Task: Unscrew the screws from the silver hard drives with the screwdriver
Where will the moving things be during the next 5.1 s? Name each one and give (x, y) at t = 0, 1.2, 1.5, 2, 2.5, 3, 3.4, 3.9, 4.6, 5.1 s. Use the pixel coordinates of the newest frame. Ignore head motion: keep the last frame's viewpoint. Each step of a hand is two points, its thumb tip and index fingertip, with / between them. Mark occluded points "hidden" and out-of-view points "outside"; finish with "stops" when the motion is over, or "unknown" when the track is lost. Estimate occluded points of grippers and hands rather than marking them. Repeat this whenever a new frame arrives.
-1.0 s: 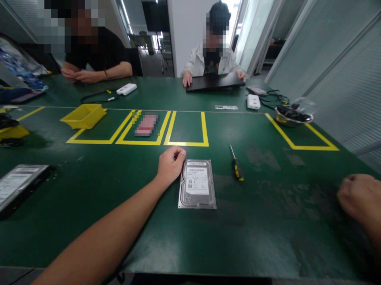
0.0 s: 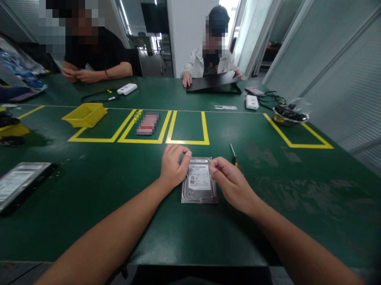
left hand: (189, 153)/(189, 157) (209, 179)/(215, 177) (208, 177)/(212, 173) (203, 165)/(204, 165) (190, 173)/(191, 173) (184, 190)/(186, 192) (185, 199)/(187, 203) (184, 202)/(187, 206) stops
right hand: (211, 167)/(212, 175) (214, 175)/(215, 179) (213, 174)/(214, 177) (210, 184)/(207, 186) (203, 193)/(204, 194) (194, 210)/(191, 194) (197, 207)/(193, 195) (198, 208)/(194, 197) (198, 208)/(194, 197) (197, 205)/(198, 195)

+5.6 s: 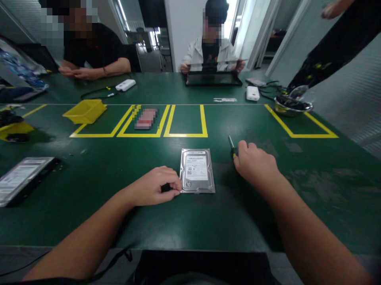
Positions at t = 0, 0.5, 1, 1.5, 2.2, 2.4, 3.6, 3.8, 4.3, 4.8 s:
black and yellow screwdriver: (234, 151) (234, 147) (221, 134) (208, 142) (177, 162) (176, 162) (177, 165) (175, 168) (173, 176) (177, 164)
right hand: (236, 155)/(241, 152) (231, 159)/(232, 151) (228, 132)/(223, 132) (206, 125)/(213, 124) (171, 170)/(181, 163) (170, 170)/(180, 164) (176, 172)/(180, 172) (174, 172)/(173, 174) (187, 178)/(163, 181) (175, 168)/(170, 165)

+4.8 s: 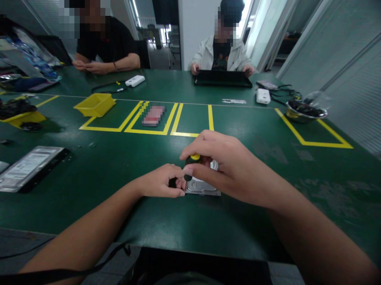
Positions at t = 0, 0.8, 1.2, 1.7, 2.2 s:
black and yellow screwdriver: (192, 164) (189, 170) (188, 173) (188, 171) (185, 173)
right hand: (189, 167)/(184, 164) (195, 169)/(178, 169) (199, 171)/(174, 172) stops

